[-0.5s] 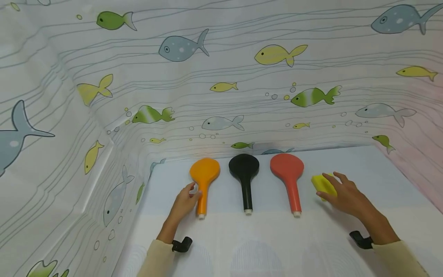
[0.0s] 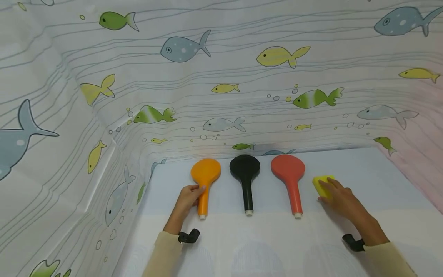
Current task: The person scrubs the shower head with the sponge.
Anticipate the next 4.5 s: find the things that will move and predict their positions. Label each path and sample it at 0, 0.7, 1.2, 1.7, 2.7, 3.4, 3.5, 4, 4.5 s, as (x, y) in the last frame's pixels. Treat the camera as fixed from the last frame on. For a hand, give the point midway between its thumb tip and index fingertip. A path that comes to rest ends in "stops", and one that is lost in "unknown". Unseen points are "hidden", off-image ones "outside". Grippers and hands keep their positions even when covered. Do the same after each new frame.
orange shower head: (206, 179) (206, 180) (231, 171) (248, 171) (257, 179) (253, 179) (254, 177) (257, 176) (261, 189)
yellow sponge: (323, 186) (321, 180) (283, 166) (249, 179) (284, 157) (260, 169) (253, 176) (250, 179) (274, 162)
left hand: (197, 189) (198, 187) (220, 183) (237, 185) (242, 192) (241, 189) (241, 190) (243, 193) (248, 196)
right hand: (317, 192) (317, 183) (279, 173) (243, 193) (280, 165) (254, 182) (248, 189) (247, 193) (270, 173)

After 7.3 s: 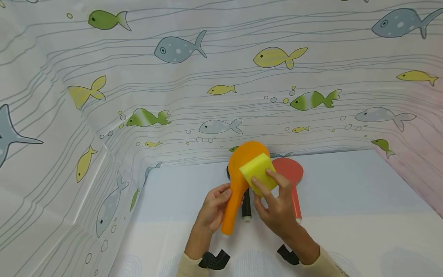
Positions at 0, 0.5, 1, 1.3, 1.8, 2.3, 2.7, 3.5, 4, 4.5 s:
orange shower head: (243, 174) (240, 171) (245, 175) (247, 177) (244, 173) (250, 178) (256, 182) (260, 191) (253, 193) (251, 172)
yellow sponge: (260, 173) (234, 195) (262, 173) (272, 166) (250, 182) (279, 163) (289, 161) (289, 164) (261, 180) (248, 189)
left hand: (231, 188) (228, 191) (234, 192) (235, 193) (234, 191) (239, 196) (240, 200) (244, 205) (245, 201) (238, 194)
right hand: (252, 189) (232, 212) (259, 188) (265, 182) (246, 197) (278, 172) (292, 162) (286, 169) (257, 193) (243, 203)

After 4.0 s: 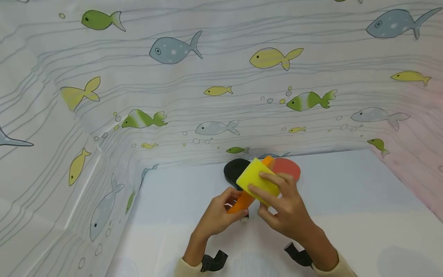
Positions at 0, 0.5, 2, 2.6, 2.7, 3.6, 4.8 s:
orange shower head: (250, 194) (248, 173) (227, 173) (238, 174) (240, 177) (244, 185) (254, 193)
yellow sponge: (258, 182) (245, 191) (234, 204) (264, 174) (271, 169) (251, 178) (256, 175)
left hand: (242, 202) (235, 196) (221, 186) (229, 189) (232, 190) (233, 193) (245, 200)
right hand: (254, 195) (240, 205) (234, 219) (261, 189) (268, 183) (248, 193) (254, 191)

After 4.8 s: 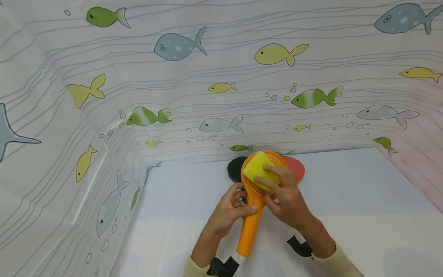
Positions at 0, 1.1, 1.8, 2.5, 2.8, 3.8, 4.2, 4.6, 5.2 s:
orange shower head: (259, 190) (264, 185) (268, 193) (249, 178) (239, 174) (237, 177) (238, 179) (232, 175) (241, 180)
yellow sponge: (261, 172) (251, 189) (301, 158) (274, 168) (251, 186) (244, 200) (240, 211) (241, 240) (242, 212)
left hand: (249, 197) (251, 196) (255, 201) (238, 188) (230, 182) (223, 178) (222, 178) (219, 177) (229, 183)
right hand: (259, 188) (248, 203) (292, 166) (268, 179) (245, 198) (243, 216) (243, 226) (248, 252) (243, 229)

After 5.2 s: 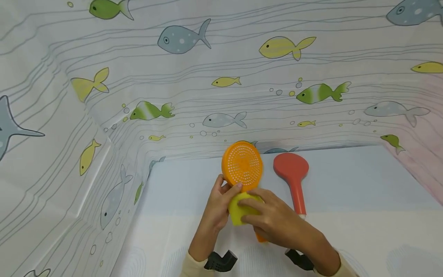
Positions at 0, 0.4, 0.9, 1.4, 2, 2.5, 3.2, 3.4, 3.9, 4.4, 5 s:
orange shower head: (244, 176) (229, 169) (240, 172) (232, 172) (220, 167) (243, 175) (232, 171) (227, 170) (232, 175) (233, 176) (227, 171)
yellow sponge: (244, 209) (244, 234) (250, 189) (246, 191) (243, 215) (257, 179) (248, 203) (247, 221) (250, 209) (254, 188) (251, 200)
left hand: (232, 179) (216, 171) (225, 173) (222, 175) (218, 174) (239, 182) (227, 177) (223, 175) (232, 179) (237, 185) (228, 179)
right hand: (245, 225) (251, 249) (249, 205) (248, 207) (249, 229) (259, 194) (252, 217) (251, 237) (254, 224) (255, 202) (255, 217)

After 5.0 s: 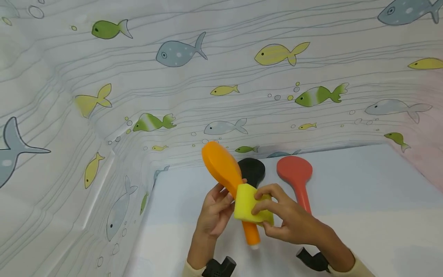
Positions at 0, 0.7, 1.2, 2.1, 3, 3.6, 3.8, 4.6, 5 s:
orange shower head: (228, 177) (228, 175) (240, 181) (230, 177) (239, 179) (247, 182) (243, 180) (235, 179) (245, 184)
yellow sponge: (253, 205) (249, 224) (262, 180) (256, 213) (258, 200) (258, 194) (255, 201) (253, 209) (258, 194)
left hand: (229, 184) (224, 185) (237, 188) (224, 183) (231, 186) (239, 189) (234, 188) (224, 184) (236, 190)
right hand: (257, 222) (256, 237) (260, 196) (260, 227) (260, 215) (259, 211) (257, 217) (254, 225) (257, 211)

